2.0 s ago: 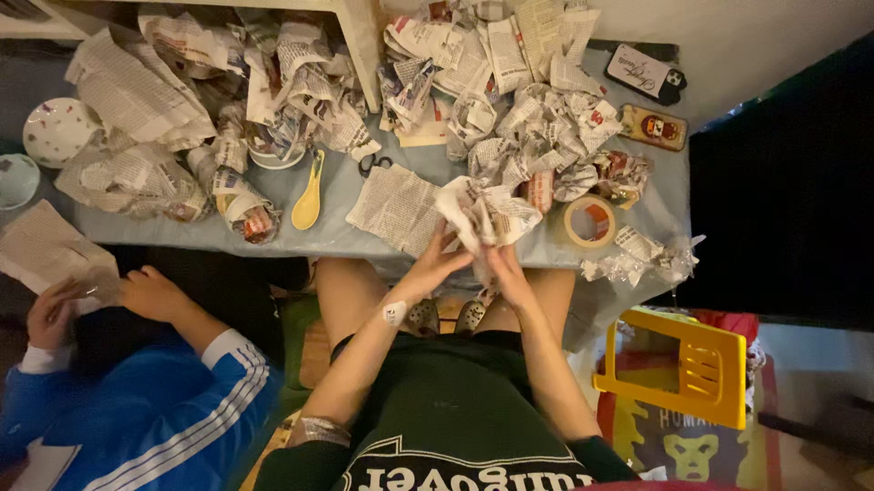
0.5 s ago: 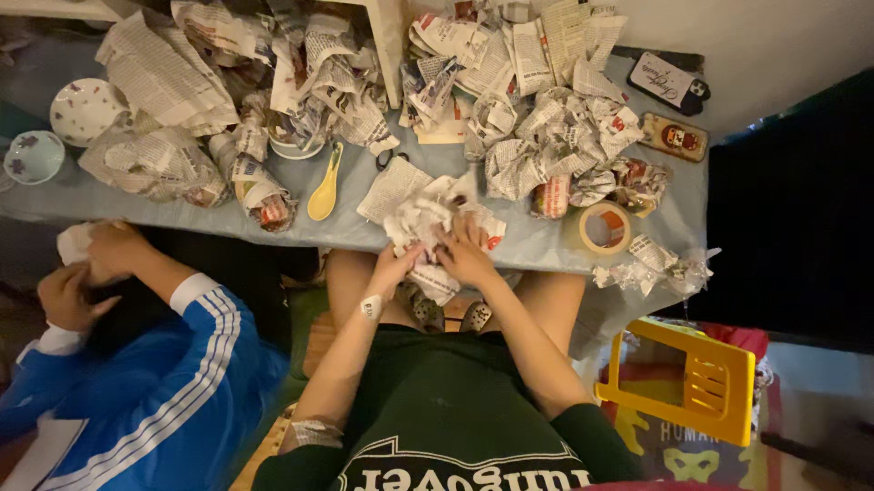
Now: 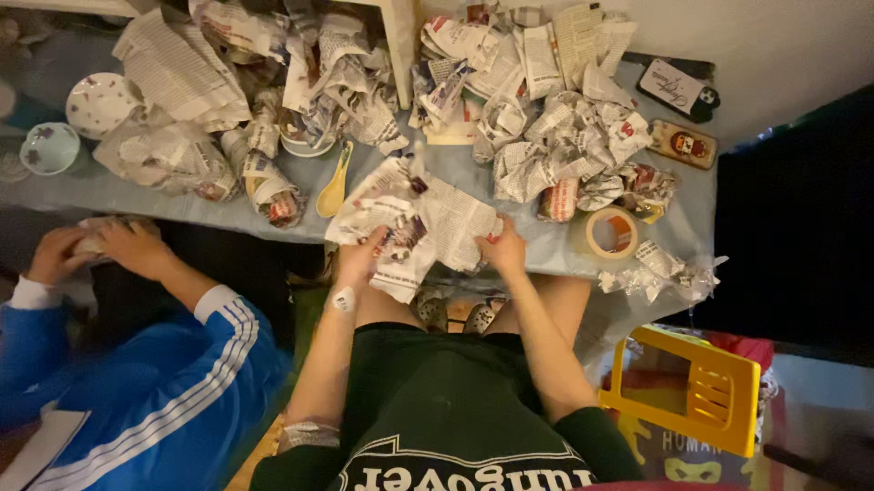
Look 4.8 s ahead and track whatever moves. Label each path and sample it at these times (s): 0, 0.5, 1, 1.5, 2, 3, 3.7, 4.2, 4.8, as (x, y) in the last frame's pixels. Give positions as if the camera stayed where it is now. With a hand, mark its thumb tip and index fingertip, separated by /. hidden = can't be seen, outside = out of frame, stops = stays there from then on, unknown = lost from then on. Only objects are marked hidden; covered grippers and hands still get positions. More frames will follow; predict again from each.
large crumpled newspaper sheet with red print: (385, 225) (429, 198) (422, 210) (420, 222) (431, 221) (471, 222) (464, 212) (460, 204) (454, 217)
small flat newspaper piece: (460, 222) (547, 252) (454, 217) (451, 207) (464, 225) (417, 210) (421, 206) (416, 194) (417, 196)
left hand: (384, 226)/(378, 224) (408, 212)/(419, 211) (428, 226)/(428, 210) (427, 228)/(422, 213) (428, 225)/(432, 227) (454, 251)/(444, 214) (435, 250)/(445, 210) (444, 235)/(442, 192) outside
right hand: (477, 233)/(501, 211) (586, 260)/(584, 263) (477, 204)/(461, 202) (474, 205)/(456, 201) (476, 229)/(499, 215) (438, 250)/(439, 217) (464, 229)/(460, 199) (452, 217)/(446, 190) (345, 60)/(323, 6)

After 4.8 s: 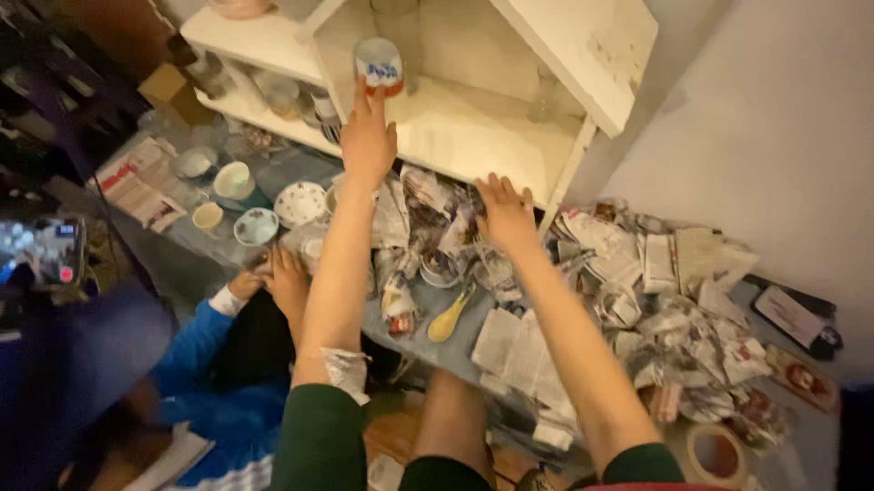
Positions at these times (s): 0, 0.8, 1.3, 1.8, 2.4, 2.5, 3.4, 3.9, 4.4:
large crumpled newspaper sheet with red print: (544, 382) (544, 382) (545, 370) (552, 370) (545, 369) (552, 370) (555, 379) (546, 363) (547, 359)
small blue and white cup: (378, 64) (396, 94) (532, 370) (530, 361) (525, 376) (528, 371) (534, 374) (519, 374) hidden
left hand: (393, 127)/(382, 85) (406, 127)/(404, 115) (519, 398)/(524, 389) (513, 382)/(527, 376) (514, 396)/(517, 392) (516, 389)/(518, 383) (545, 371)/(526, 346) (509, 384)/(516, 351) (521, 396)/(536, 384)
right hand: (480, 216)/(479, 178) (486, 213)/(491, 172) (575, 417)/(584, 419) (540, 395)/(545, 390) (531, 411)/(541, 403) (542, 408)/(558, 395) (557, 404)/(560, 397) (533, 417)/(536, 373) (539, 394)/(537, 376)

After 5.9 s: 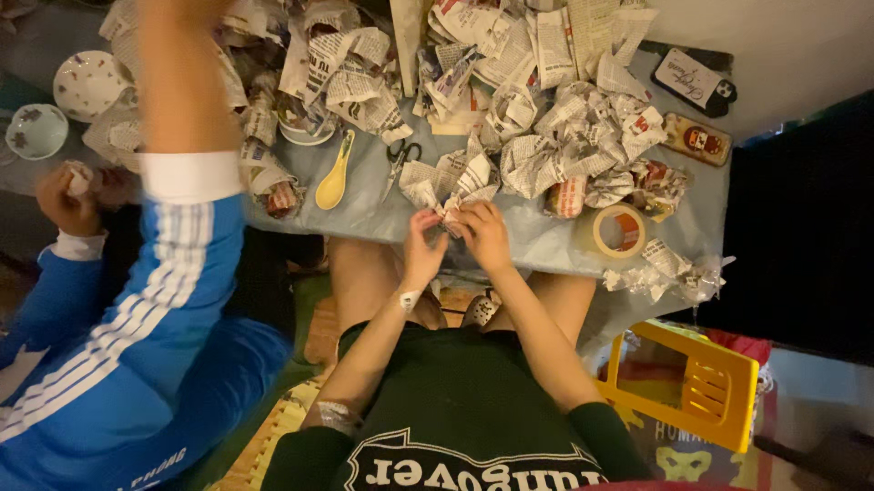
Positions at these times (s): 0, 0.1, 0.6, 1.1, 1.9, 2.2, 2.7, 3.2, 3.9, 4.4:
left hand: (447, 233)/(431, 208) (454, 233)/(438, 205) (449, 219)/(436, 194) (440, 204)/(442, 199) (457, 235)/(460, 213) (433, 242)/(436, 215) (450, 226)/(460, 206) (453, 228)/(470, 205) (426, 211)/(402, 181) (441, 210)/(442, 205)
right hand: (455, 227)/(454, 213) (458, 224)/(455, 212) (458, 227)/(455, 211) (470, 227)/(464, 215) (472, 230)/(459, 205) (470, 228)/(460, 210) (480, 225)/(467, 212) (475, 233)/(469, 219) (468, 227)/(471, 220) (466, 226)/(471, 220)

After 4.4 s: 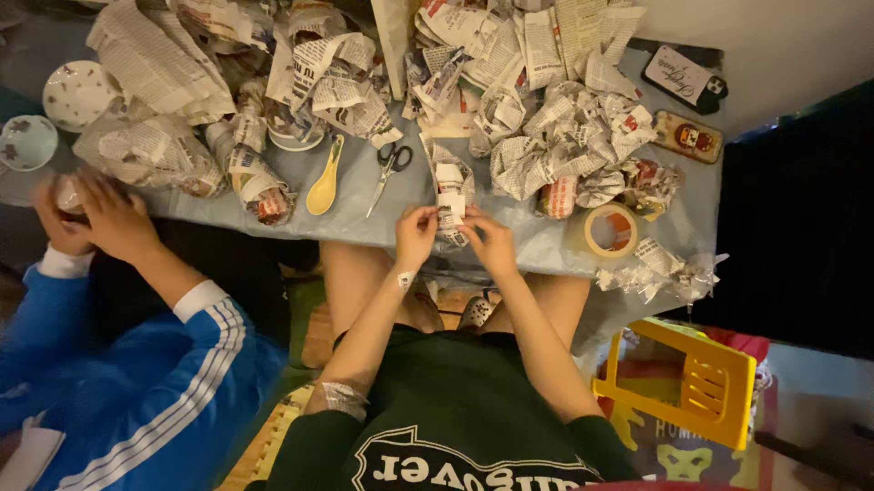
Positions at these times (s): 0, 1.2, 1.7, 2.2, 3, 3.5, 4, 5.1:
large crumpled newspaper sheet with red print: (451, 195) (449, 195) (456, 213) stops
left hand: (435, 212)/(436, 207) (460, 171)/(460, 168) (455, 240)/(462, 213) (440, 243)/(461, 221) (454, 237)/(457, 222) outside (471, 156)/(466, 168) (458, 238)/(445, 219)
right hand: (460, 227)/(465, 221) (460, 227)/(444, 207) (465, 225)/(464, 213) (455, 196)/(483, 173) (458, 229)/(473, 195) (456, 232)/(470, 199) (452, 234)/(465, 202) (453, 240)/(465, 202)

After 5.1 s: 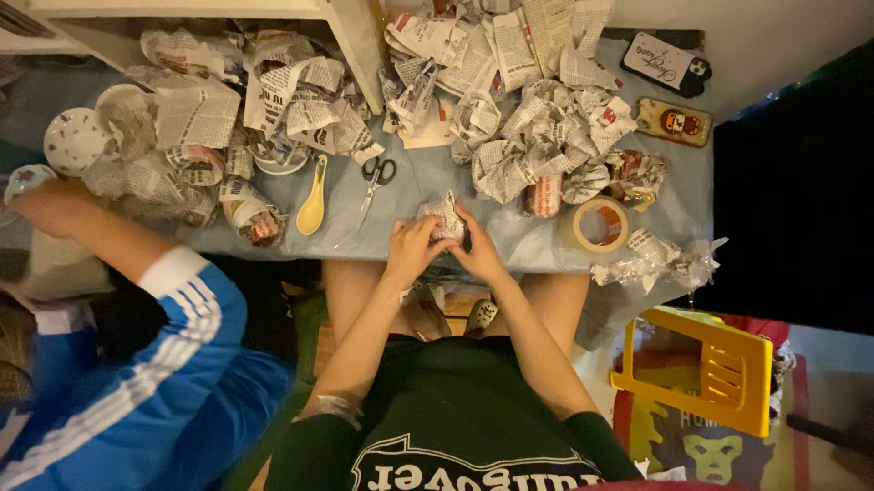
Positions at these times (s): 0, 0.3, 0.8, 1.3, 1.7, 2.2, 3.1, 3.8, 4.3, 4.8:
large crumpled newspaper sheet with red print: (442, 222) (439, 220) (440, 225) (452, 223) (492, 231) (590, 70) (582, 67) stops
roll of clear packing tape: (598, 225) (598, 225) (598, 225) (598, 225) (598, 225) (598, 225) (563, 250) (454, 281) (443, 276) (450, 262)
left hand: (453, 243)/(439, 225) (447, 242)/(407, 193) (449, 228)/(429, 200) (463, 239)/(429, 201) (480, 263)/(464, 202) (446, 260)/(416, 210) (461, 260)/(434, 218) (464, 317)/(443, 242) (450, 307)/(433, 242) (455, 289)/(440, 235)
right hand: (449, 245)/(458, 207) (449, 232)/(456, 208) (461, 215)/(454, 204) (457, 224)/(460, 206) (497, 251)/(515, 221) (578, 136)/(557, 93) (543, 270)/(561, 258) (487, 282)/(488, 272) (469, 288)/(476, 266) (460, 281)/(478, 255)

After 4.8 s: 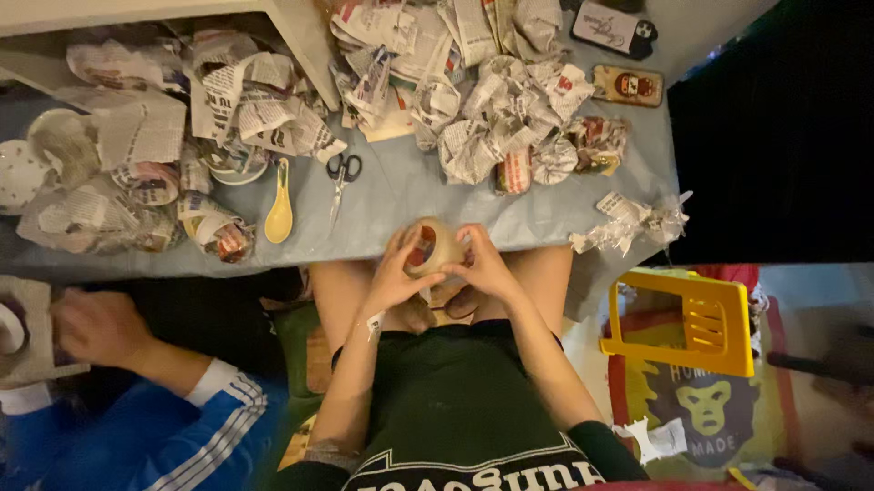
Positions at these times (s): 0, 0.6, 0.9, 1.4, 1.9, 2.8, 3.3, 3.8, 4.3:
roll of clear packing tape: (432, 250) (427, 252) (426, 255) (424, 258) (426, 250) (418, 244) (421, 255) (420, 264) (433, 242)
left hand: (441, 277)/(418, 226) (435, 289)/(432, 263) (434, 291)/(429, 270) (434, 296)/(425, 275) (437, 283)/(426, 267) (420, 270)/(417, 255) (431, 285)/(423, 255) (429, 290)/(414, 270) (451, 272)/(429, 250)
right hand: (444, 268)/(459, 240) (428, 279)/(444, 231) (428, 285)/(443, 243) (446, 261)/(445, 250) (459, 249)/(459, 245) (455, 257)/(453, 243) (432, 269)/(435, 237) (417, 293)/(430, 259) (439, 269)/(449, 245)

